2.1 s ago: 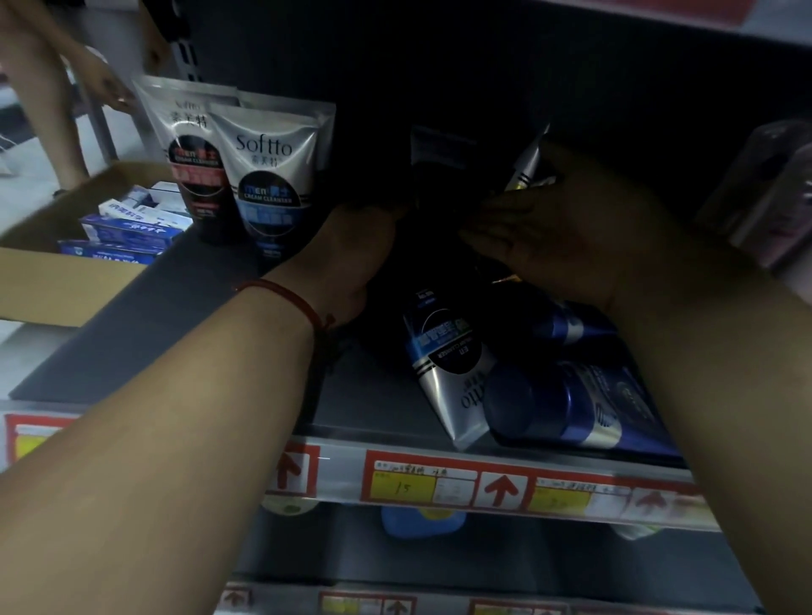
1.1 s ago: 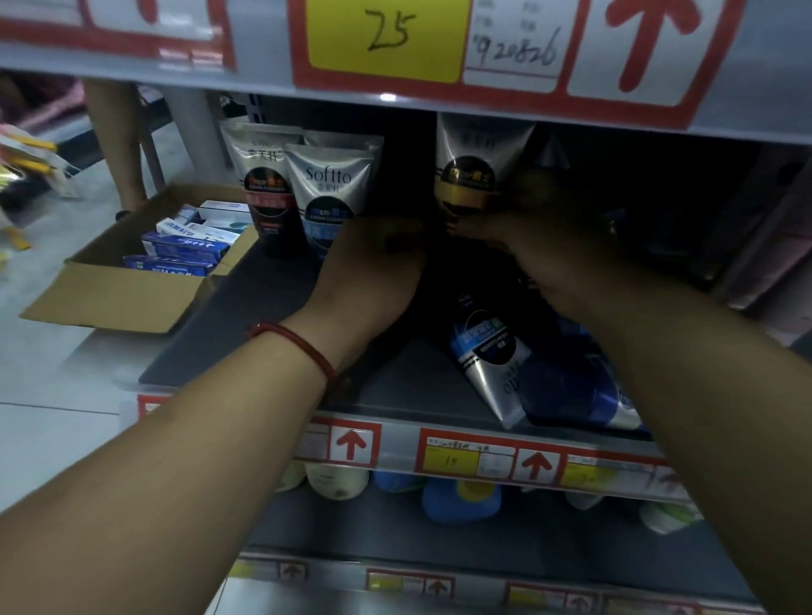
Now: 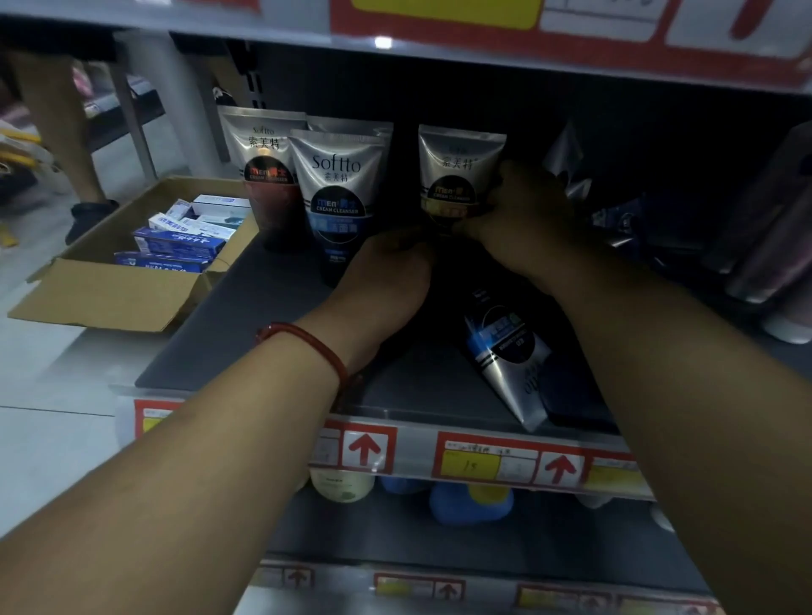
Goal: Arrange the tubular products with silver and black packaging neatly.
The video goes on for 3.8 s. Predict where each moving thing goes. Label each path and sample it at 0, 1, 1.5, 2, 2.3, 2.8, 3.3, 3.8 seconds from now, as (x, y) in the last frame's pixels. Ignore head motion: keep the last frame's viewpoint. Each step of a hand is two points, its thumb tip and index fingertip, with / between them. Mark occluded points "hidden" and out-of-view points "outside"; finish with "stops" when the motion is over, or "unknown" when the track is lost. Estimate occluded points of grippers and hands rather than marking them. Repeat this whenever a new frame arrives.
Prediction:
silver and black tube with gold band: (453, 188) (460, 171) stops
silver and black tube with gold band: (581, 256) (581, 256) (581, 256) (581, 256) (581, 256) (581, 256) (581, 256) (568, 244)
silver and black Softto tube with blue-green band: (502, 345) (497, 351) (345, 299) (297, 236) (331, 234) stops
left hand: (430, 253)/(459, 254) (485, 341)/(478, 304) (328, 321)/(321, 293) (329, 290)/(304, 258) (349, 276)/(321, 241) (322, 270)/(288, 314) (484, 191)/(514, 245) (526, 255)/(532, 256)
right hand: (443, 223)/(472, 174) (548, 339)/(535, 295) (439, 315)/(440, 280) (321, 255)/(322, 262) (340, 252)/(356, 248) (398, 237)/(398, 241) (744, 236)/(662, 233) (673, 218)/(625, 234)

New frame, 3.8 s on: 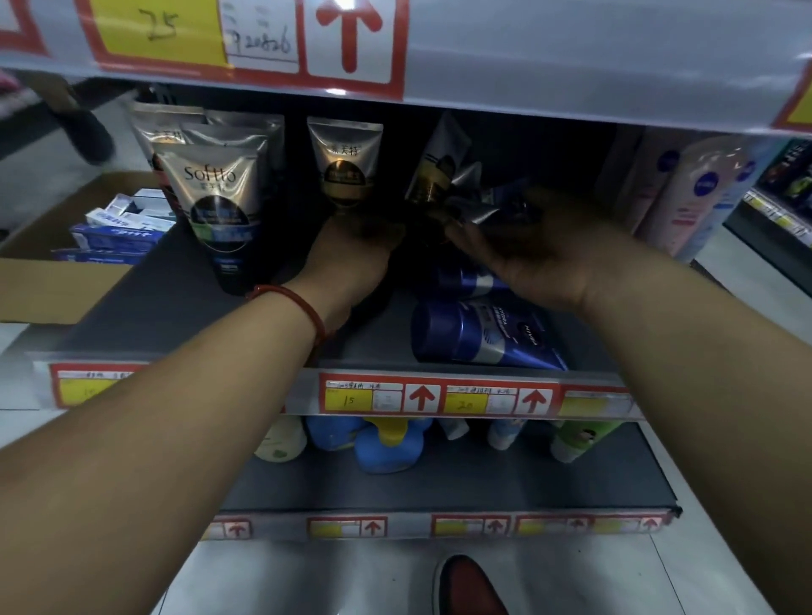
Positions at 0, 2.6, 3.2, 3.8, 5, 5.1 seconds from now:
silver and black tube with gold band: (444, 218) (333, 141) stops
silver and black tube with gold band: (434, 171) (434, 168) (436, 172) (468, 169) (331, 215) (333, 215)
left hand: (402, 228)/(408, 229) (414, 185)/(412, 187) (402, 191)/(401, 183) (460, 212)/(445, 211) (316, 292)/(319, 269) (318, 294)/(322, 268)
right hand: (509, 191)/(475, 206) (457, 174)/(459, 183) (468, 190)/(441, 198) (483, 196)/(472, 197) (317, 264)/(342, 240) (321, 265)/(345, 239)

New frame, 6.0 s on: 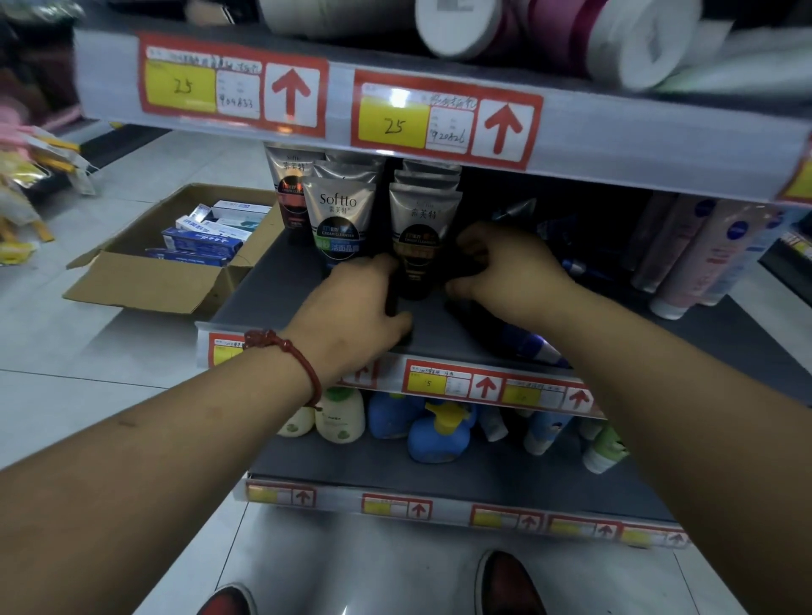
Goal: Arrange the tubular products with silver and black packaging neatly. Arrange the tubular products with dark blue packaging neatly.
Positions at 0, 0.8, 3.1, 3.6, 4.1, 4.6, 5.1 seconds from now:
silver and black Softto tube with blue band: (514, 212) (514, 212) hidden hidden (560, 232) (475, 288) (338, 253)
left hand: (413, 314)/(398, 276) (575, 348)/(551, 281) unknown
right hand: (449, 286)/(455, 245) (590, 317)/(593, 271) unknown

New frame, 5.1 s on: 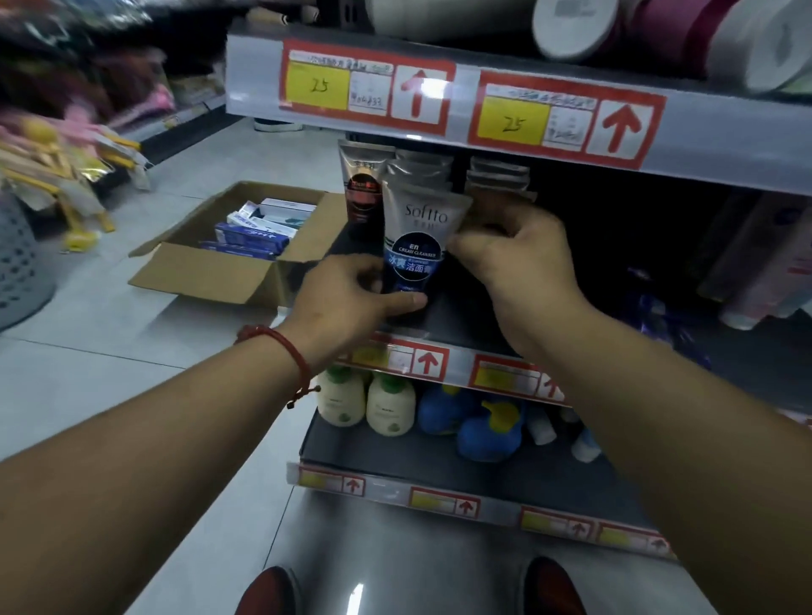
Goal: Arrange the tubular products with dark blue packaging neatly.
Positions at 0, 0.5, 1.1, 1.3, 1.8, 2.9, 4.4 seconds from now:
dark blue Nivea Men tube: (666, 332) (666, 332) (666, 332) (659, 333) (641, 334) (641, 331) (567, 210)
dark blue Nivea Men tube: (668, 299) (668, 299) (668, 299) (668, 299) (668, 299) hidden (584, 282)
left hand: (427, 293)/(402, 278) (420, 288)/(391, 274) (531, 328)/(510, 276) (620, 332)/(586, 272) (658, 365)/(625, 269) (617, 291)/(594, 313) (577, 319)/(558, 278)
right hand: (446, 245)/(451, 204) (418, 277)/(420, 249) (548, 303)/(557, 248) (634, 313)/(643, 270) (665, 319)/(654, 300) (657, 306)/(680, 346) (563, 265)/(556, 266)

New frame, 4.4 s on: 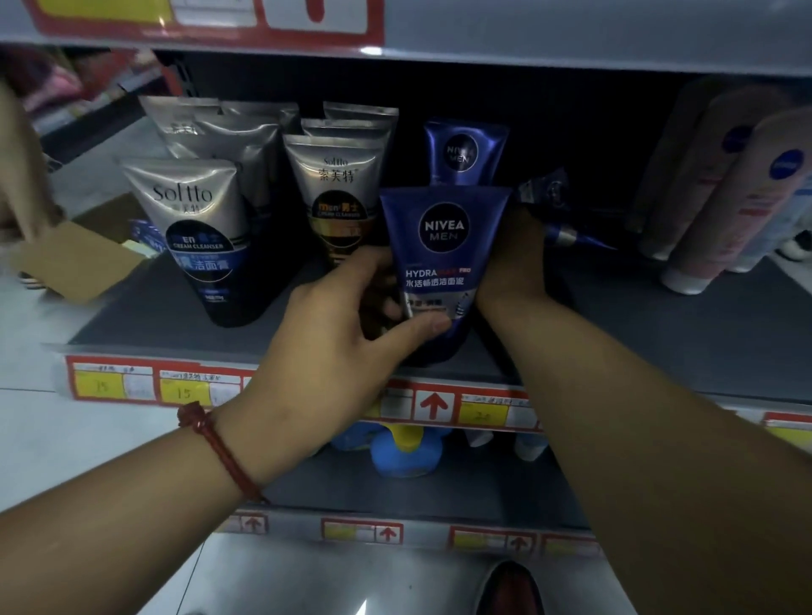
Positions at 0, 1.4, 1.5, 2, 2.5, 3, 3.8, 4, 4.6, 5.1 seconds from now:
dark blue Nivea Men tube: (463, 162) (466, 128) stops
dark blue Nivea Men tube: (439, 266) (474, 202) (476, 183) stops
dark blue Nivea Men tube: (571, 237) (555, 240) (554, 240) (560, 256) (563, 270) (579, 349) (515, 329) (515, 330) (513, 329) (513, 317)
dark blue Nivea Men tube: (543, 191) (543, 191) (543, 191) (543, 191) (543, 191) (543, 191) (556, 204) (539, 213) (544, 222) (571, 271)
left hand: (443, 319)/(421, 261) (448, 269)/(423, 262) (453, 281)/(438, 272) (540, 317)/(547, 289) (537, 315)/(542, 293) (594, 343)/(560, 307) (521, 324)/(495, 294) (519, 323)/(493, 294) (516, 323)/(490, 295) (531, 342)/(473, 275)
right hand: (473, 234)/(467, 236) (517, 264)/(558, 200) (511, 269)/(546, 206) (530, 295)/(553, 234) (582, 291)/(571, 242) (592, 271)/(575, 240) (521, 257)/(544, 222) (516, 254)/(545, 206) (516, 259)/(550, 212) (583, 323)/(575, 298)

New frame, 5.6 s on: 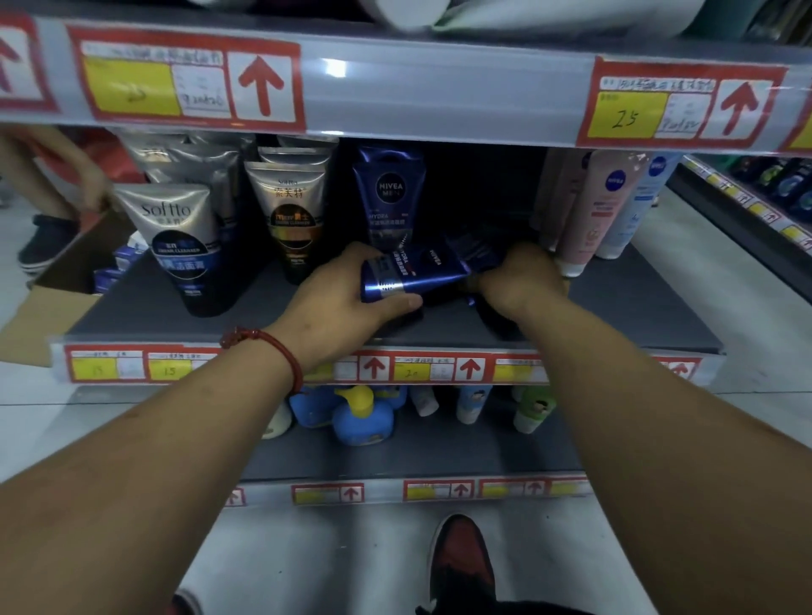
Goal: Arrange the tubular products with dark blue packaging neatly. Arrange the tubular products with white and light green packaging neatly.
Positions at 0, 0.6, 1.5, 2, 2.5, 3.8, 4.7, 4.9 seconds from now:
dark blue Nivea Men tube: (406, 271) (389, 254) (386, 239) (388, 194) (388, 194) hidden hidden hidden
dark blue Nivea Men tube: (476, 256) (474, 257) (449, 268) (401, 267) (394, 263) stops
left hand: (415, 297)/(385, 257) (381, 294)/(374, 249) (384, 274)/(373, 246) (362, 299)/(366, 265) (378, 316)/(366, 288) unknown
right hand: (458, 277)/(492, 269) (473, 220)/(488, 210) (443, 302)/(447, 275) (396, 299)/(413, 275) (387, 296)/(403, 279) unknown

